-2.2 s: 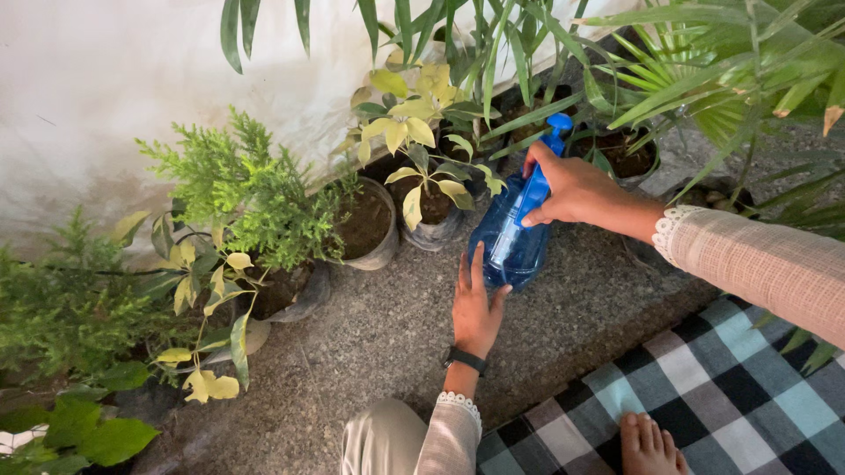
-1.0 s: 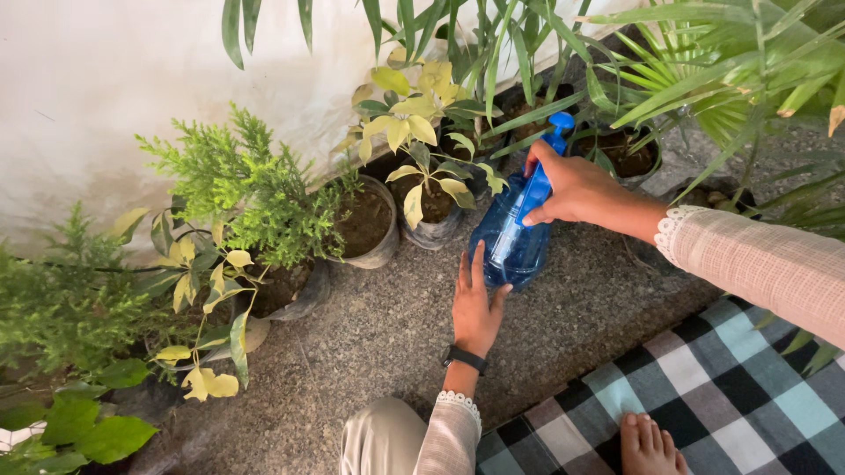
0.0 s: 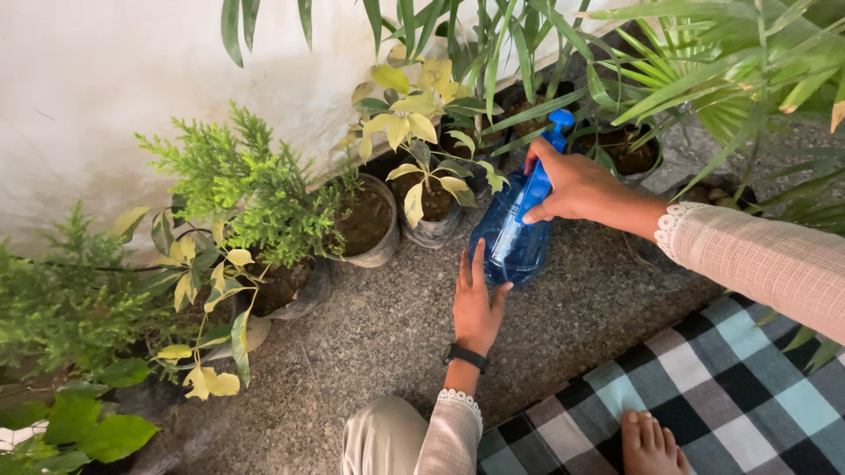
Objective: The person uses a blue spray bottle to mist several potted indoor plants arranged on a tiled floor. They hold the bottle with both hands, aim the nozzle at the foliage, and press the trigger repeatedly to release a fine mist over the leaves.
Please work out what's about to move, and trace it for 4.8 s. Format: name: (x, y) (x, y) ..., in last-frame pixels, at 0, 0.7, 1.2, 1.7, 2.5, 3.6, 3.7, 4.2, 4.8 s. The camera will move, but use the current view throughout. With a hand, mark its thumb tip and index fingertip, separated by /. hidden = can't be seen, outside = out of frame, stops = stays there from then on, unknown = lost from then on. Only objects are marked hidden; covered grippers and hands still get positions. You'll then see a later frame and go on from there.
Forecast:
blue spray bottle: (519, 215) (518, 214) (519, 215) (518, 215) (519, 216) (511, 289) (513, 299) stops
left hand: (512, 285)/(478, 241) (512, 286)/(476, 240) (513, 287)/(477, 241) (513, 285)/(477, 240) (519, 290)/(474, 242) (540, 329)/(469, 277) (542, 333)/(470, 281) (535, 323)/(475, 281) (533, 322)/(474, 277)
right hand: (528, 221)/(532, 173) (530, 220)/(534, 172) (528, 221)/(532, 171) (529, 221)/(533, 172) (530, 233)/(525, 177) (536, 335)/(505, 286) (537, 342)/(501, 297) (533, 317)/(514, 274) (536, 292)/(512, 262)

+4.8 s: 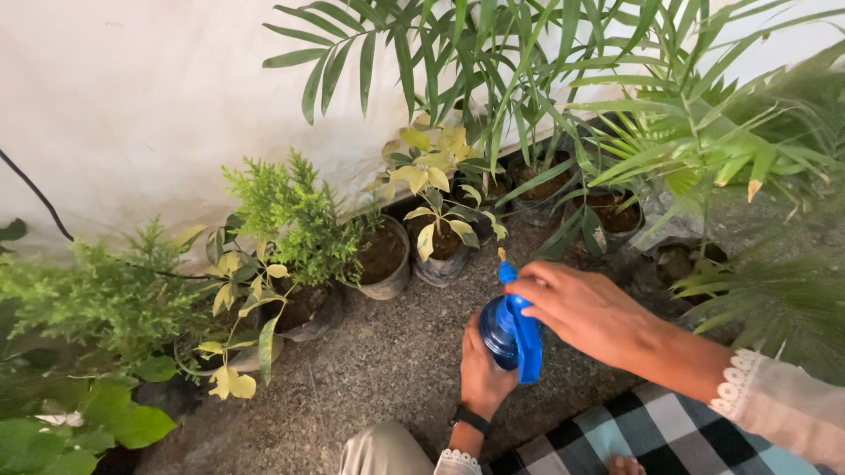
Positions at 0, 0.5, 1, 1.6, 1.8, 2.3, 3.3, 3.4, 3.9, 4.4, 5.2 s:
right hand: (528, 314)/(509, 289) (548, 267)/(524, 235) (502, 320)/(480, 243) (530, 278)/(504, 260) (527, 275)/(504, 210) (495, 314)/(479, 294) (494, 303)/(469, 287) (490, 284)/(462, 261) (482, 316)/(465, 275) (496, 244)/(476, 178) (506, 231)/(491, 145)

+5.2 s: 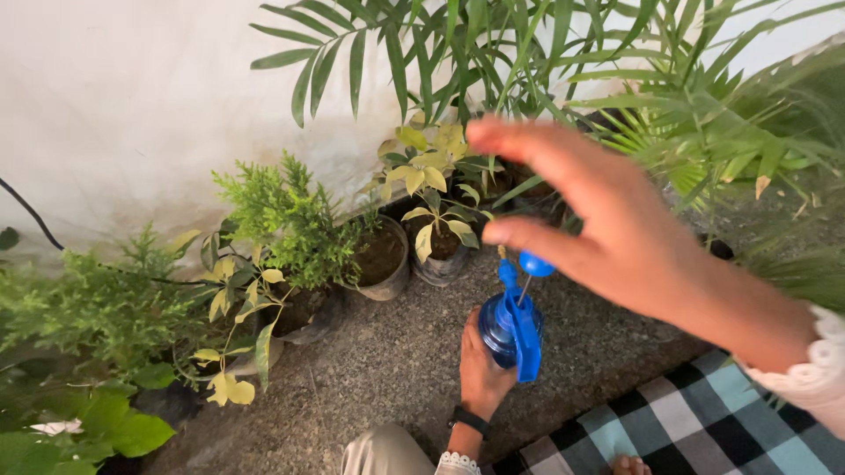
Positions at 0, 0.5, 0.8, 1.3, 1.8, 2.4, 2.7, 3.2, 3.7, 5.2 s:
blue spray bottle: (511, 325) (511, 334) (511, 325) (510, 324) (507, 336) (515, 346) (520, 350) (599, 261) (713, 359) (515, 281)
left hand: (526, 359)/(475, 309) (529, 359)/(478, 308) (529, 358)/(476, 309) (522, 359)/(475, 308) (525, 361)/(475, 311) (528, 363)/(481, 312) (533, 366)/(483, 316) (550, 313)/(475, 211) outside/(471, 262) (507, 357)/(482, 310)
right hand: (506, 241)/(489, 150) (492, 292)/(460, 265) (515, 212)/(502, 139) (505, 261)/(470, 239) (476, 314)/(470, 279) (495, 334)/(482, 298) (505, 342)/(483, 282) (701, 293)/(822, 84) unknown

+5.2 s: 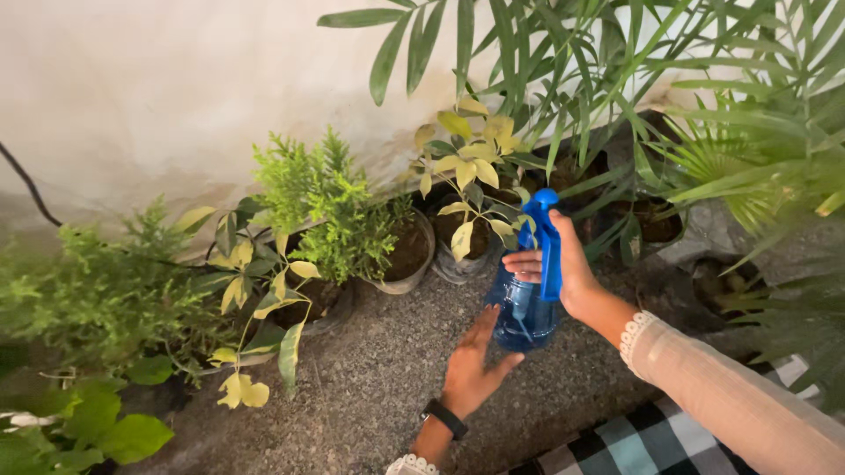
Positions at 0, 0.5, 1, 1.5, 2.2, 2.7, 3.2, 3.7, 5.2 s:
right hand: (561, 215)/(526, 235) (571, 212)/(542, 247) (575, 206)/(541, 236) (578, 209)/(542, 235) (574, 216)/(539, 234) (570, 208)/(542, 226) (559, 202)/(535, 223) (591, 214)/(551, 252) (577, 228)/(550, 242)

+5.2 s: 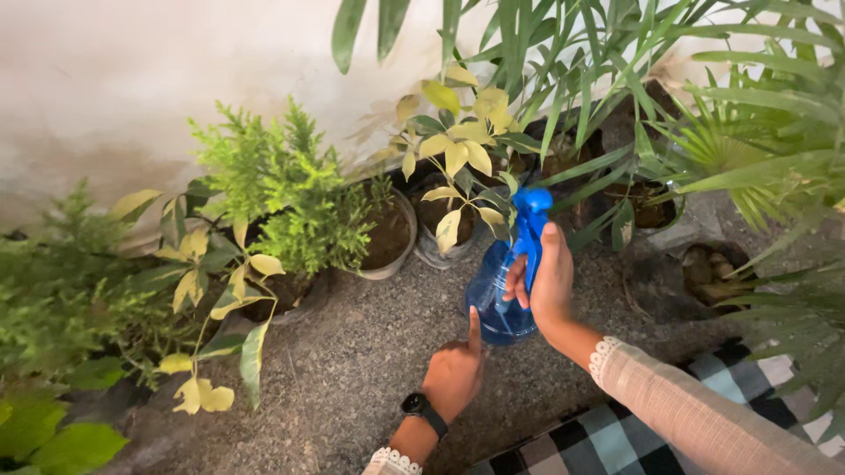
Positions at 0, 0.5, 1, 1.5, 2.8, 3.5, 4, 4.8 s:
blue spray bottle: (511, 274) (508, 274) (517, 258) (519, 248) (511, 245) stops
left hand: (483, 356)/(468, 307) (483, 356)/(473, 305) (483, 348)/(485, 302) (484, 341)/(486, 293) stops
right hand: (556, 223)/(527, 235) (556, 251)/(528, 232) (569, 216)/(527, 232) (566, 192)/(526, 222) (546, 165)/(517, 195) stops

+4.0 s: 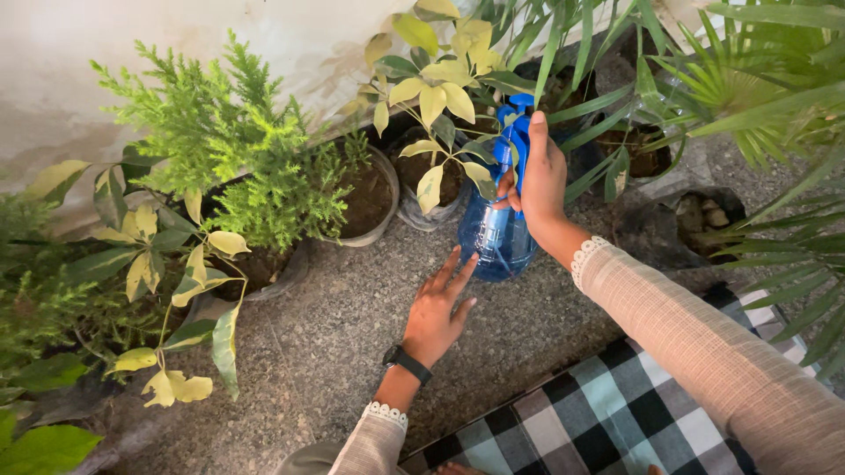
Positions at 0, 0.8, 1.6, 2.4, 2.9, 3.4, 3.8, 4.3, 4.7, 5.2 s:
blue spray bottle: (502, 201) (501, 201) (500, 199) (503, 208) (497, 225) (495, 214) stops
left hand: (473, 302)/(474, 254) (473, 303)/(474, 254) (471, 305)/(475, 256) (466, 319)/(470, 271) (467, 326)/(476, 277) (465, 319)/(486, 274) (464, 319)/(483, 269) (460, 318)/(480, 267) (452, 316)/(478, 268) (451, 314)/(480, 268)
right hand: (545, 114)/(505, 151) (545, 112)/(507, 147) (540, 129)/(513, 138) (502, 158)/(518, 128) (502, 162)/(525, 101) (502, 181)/(513, 110) (500, 184)/(509, 115) (502, 218)/(492, 132) (497, 220)/(495, 133) (502, 221)/(501, 136)

